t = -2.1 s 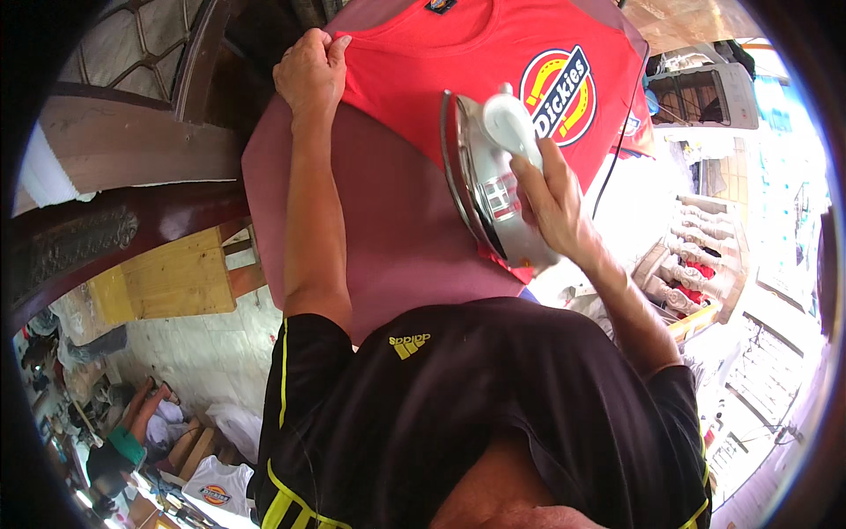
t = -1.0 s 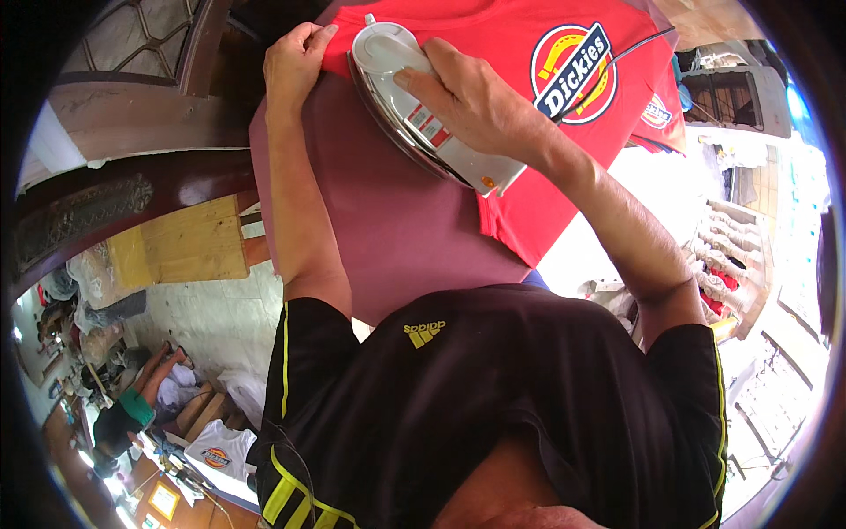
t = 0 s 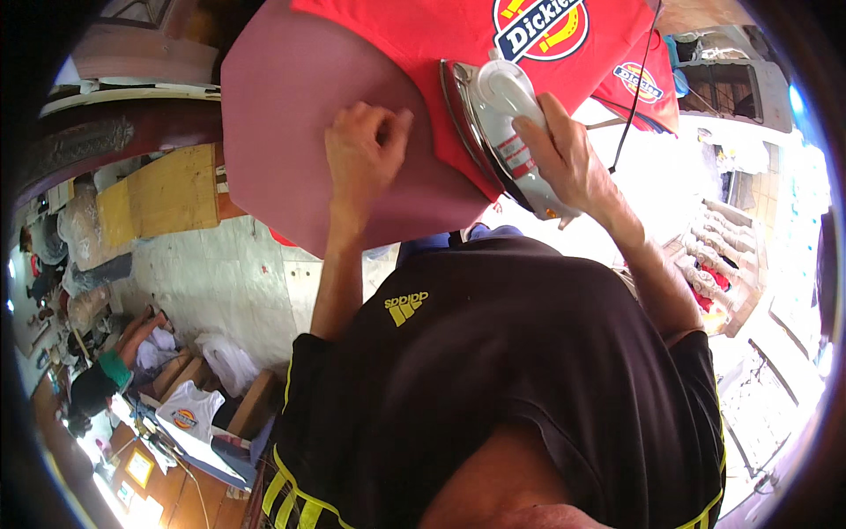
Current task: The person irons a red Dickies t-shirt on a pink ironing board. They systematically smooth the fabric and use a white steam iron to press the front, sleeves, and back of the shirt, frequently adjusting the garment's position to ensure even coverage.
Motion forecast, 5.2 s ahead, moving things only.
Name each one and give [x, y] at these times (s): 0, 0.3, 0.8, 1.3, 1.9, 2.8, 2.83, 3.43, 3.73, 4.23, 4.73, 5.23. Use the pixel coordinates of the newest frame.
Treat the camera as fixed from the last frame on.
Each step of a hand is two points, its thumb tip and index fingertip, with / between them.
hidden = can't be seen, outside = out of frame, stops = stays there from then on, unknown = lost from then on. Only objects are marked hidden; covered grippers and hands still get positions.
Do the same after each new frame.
white and chrome clothes iron: [505, 139] [502, 152] [487, 157] [606, 157] outside outside outside outside outside outside outside outside
left hand: [406, 113]/[391, 114] [430, 155]/[418, 150] [426, 153]/[417, 152] [502, 79]/[474, 35] outside outside outside outside outside outside stops
right hand: [518, 122]/[526, 118] [509, 154]/[515, 138] [501, 189]/[497, 151] [632, 160]/[625, 151] outside outside outside outside outside outside outside outside

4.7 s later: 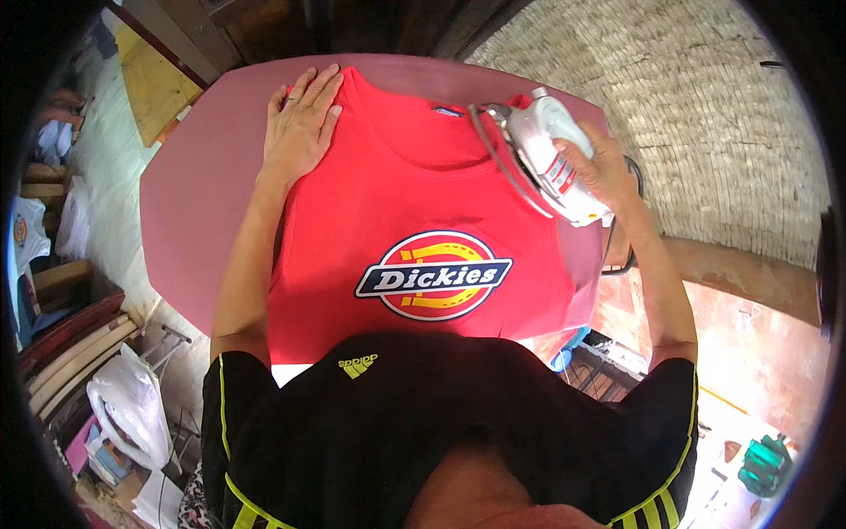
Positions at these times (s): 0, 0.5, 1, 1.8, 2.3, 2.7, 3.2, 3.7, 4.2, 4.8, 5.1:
white and chrome clothes iron: [545, 159] [493, 136] [492, 128] [567, 200] [561, 169] [555, 213] [555, 216] [538, 142] [559, 199] [564, 228] [557, 321]
left hand: [335, 105]/[339, 74] [332, 107]/[337, 76] [329, 108]/[334, 75] [511, 95]/[505, 86] [513, 83]/[500, 79] [517, 91]/[507, 85] [517, 90]/[507, 85] [492, 156]/[494, 130] [473, 221]/[467, 167] [478, 237]/[478, 190] [496, 288]/[492, 241]
right hand: [552, 142]/[556, 129] [496, 131]/[502, 110] [496, 116]/[501, 88] [580, 200]/[593, 183] [564, 142]/[563, 121] [584, 211]/[586, 196] [578, 214]/[583, 198] [540, 99]/[547, 85] [580, 166]/[584, 162] [567, 189]/[574, 173] [566, 320]/[576, 305]

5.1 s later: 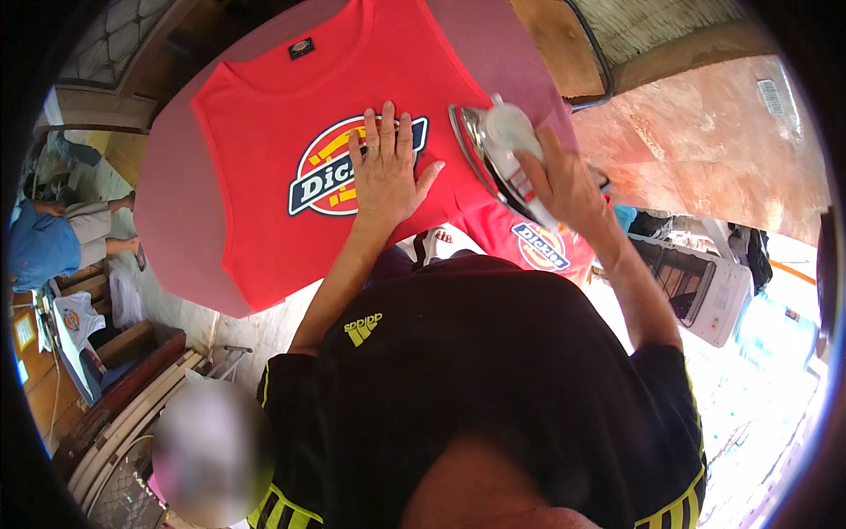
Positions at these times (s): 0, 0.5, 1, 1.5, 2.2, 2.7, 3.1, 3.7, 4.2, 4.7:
white and chrome clothes iron: [512, 161] [515, 191] [520, 181] [463, 201] [527, 188] [587, 43] [576, 42] [596, 106] [596, 106] hidden
red Dickies tank top: [350, 145] [350, 145] [350, 145] [350, 145] [350, 145] [347, 146] [351, 150] [355, 150] [408, 227] [502, 382]
left hand: [440, 161]/[404, 114] [418, 233]/[386, 183] [234, 252]/[229, 273] [223, 256]/[228, 277] [226, 254]/[229, 270] [225, 258]/[229, 275] [226, 257]/[228, 270] [229, 263]/[232, 266] [219, 307]/[214, 295] [338, 325]/[342, 306]
right hand: [521, 156]/[530, 137] [531, 206]/[543, 189] [551, 195]/[558, 172] [506, 227]/[506, 197] [550, 171]/[557, 163] [579, 8]/[584, 23] [577, 5]/outside [526, 137]/[540, 135] [602, 255]/[603, 253] [634, 401]/[643, 390]

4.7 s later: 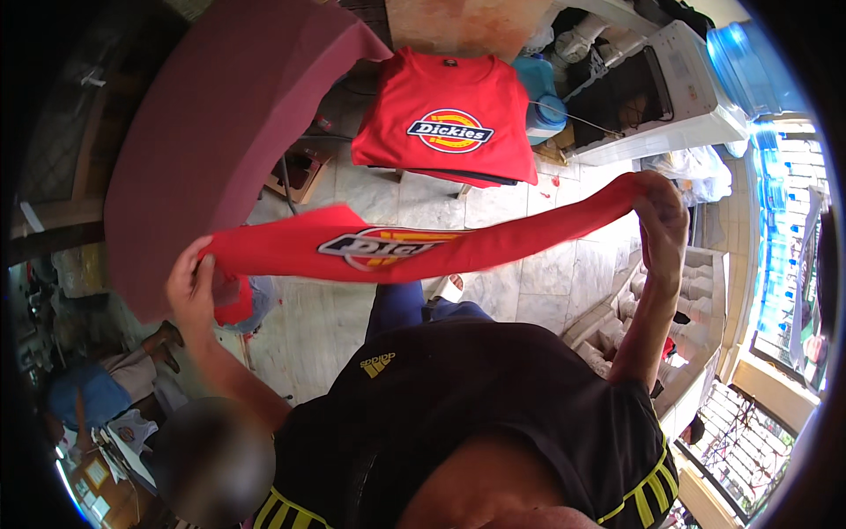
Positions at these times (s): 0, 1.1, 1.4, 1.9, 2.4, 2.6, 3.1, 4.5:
red Dickies tank top: [403, 247] [445, 137] [445, 137] [445, 125] [445, 125] [445, 125] [445, 125] [446, 134]
left hand: [206, 254]/[206, 238] [335, 175]/[324, 174] [335, 180]/[325, 179] [372, 120]/[363, 112] [419, 73]/[410, 58] [418, 75]/[402, 60] [433, 154]/[415, 136] [361, 165]/[348, 157]
right hand: [634, 195]/[633, 172] [543, 186]/[543, 183] [545, 191]/[544, 188] [528, 141]/[530, 130] [490, 78]/[491, 71] [490, 77]/[492, 67] [451, 81]/[452, 60] [522, 94]/[519, 92]

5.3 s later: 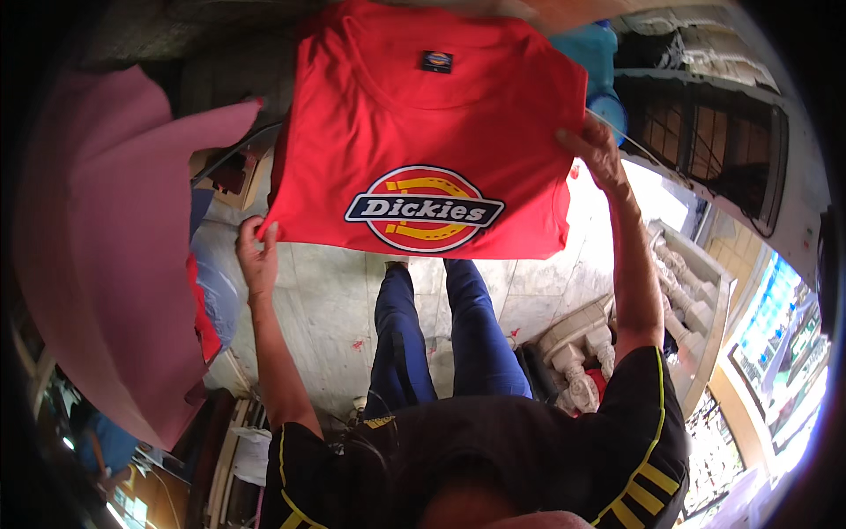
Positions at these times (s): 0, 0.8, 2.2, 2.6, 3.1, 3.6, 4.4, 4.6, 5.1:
red Dickies tank top: [428, 159] [431, 170] [485, 222] [441, 146] [438, 145] [441, 149] [432, 150] [435, 149] [424, 159]
left hand: [271, 223]/[263, 220] [241, 223]/[241, 211] [138, 270]/[137, 252] [265, 201]/[263, 196] [288, 184]/[280, 173] [374, 59]/[350, 27] [382, 76]/[356, 44] [347, 24]/[343, 10] [418, 91]/[369, 61]
right hand: [559, 131]/[555, 110] [577, 254]/[576, 246] [693, 259]/[694, 244] [576, 229]/[576, 220] [559, 223]/[571, 210] [539, 74]/[545, 53] [552, 51]/[551, 43] [552, 52]/[548, 41] [517, 67]/[518, 38]

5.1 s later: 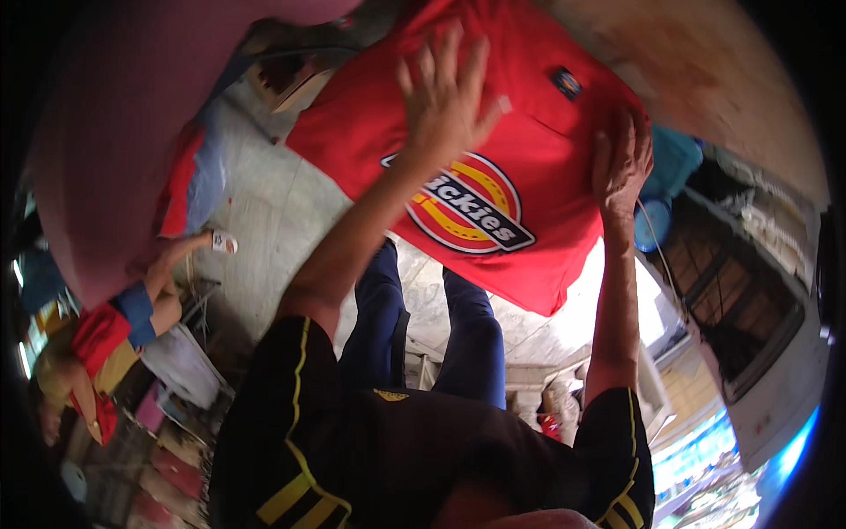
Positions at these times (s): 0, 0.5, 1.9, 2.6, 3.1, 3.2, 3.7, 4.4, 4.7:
red Dickies tank top: hidden hidden [150, 208] [146, 186] [145, 184] [145, 183] [80, 257] [49, 361] [72, 413]
left hand: [507, 96]/[480, 41] [396, 137]/[361, 98] [189, 219]/[193, 216] [187, 203]/[190, 206] [180, 196]/[182, 199] [177, 193]/[180, 196] [66, 275]/[65, 269] unknown
right hand: [607, 129]/[623, 106] [466, 151]/[469, 106] [73, 207]/[68, 186] [77, 194]/[70, 162] [75, 203]/[71, 166] [75, 202]/[72, 167] [87, 194]/[75, 178] [46, 382]/[38, 360] [64, 427]/[59, 407]

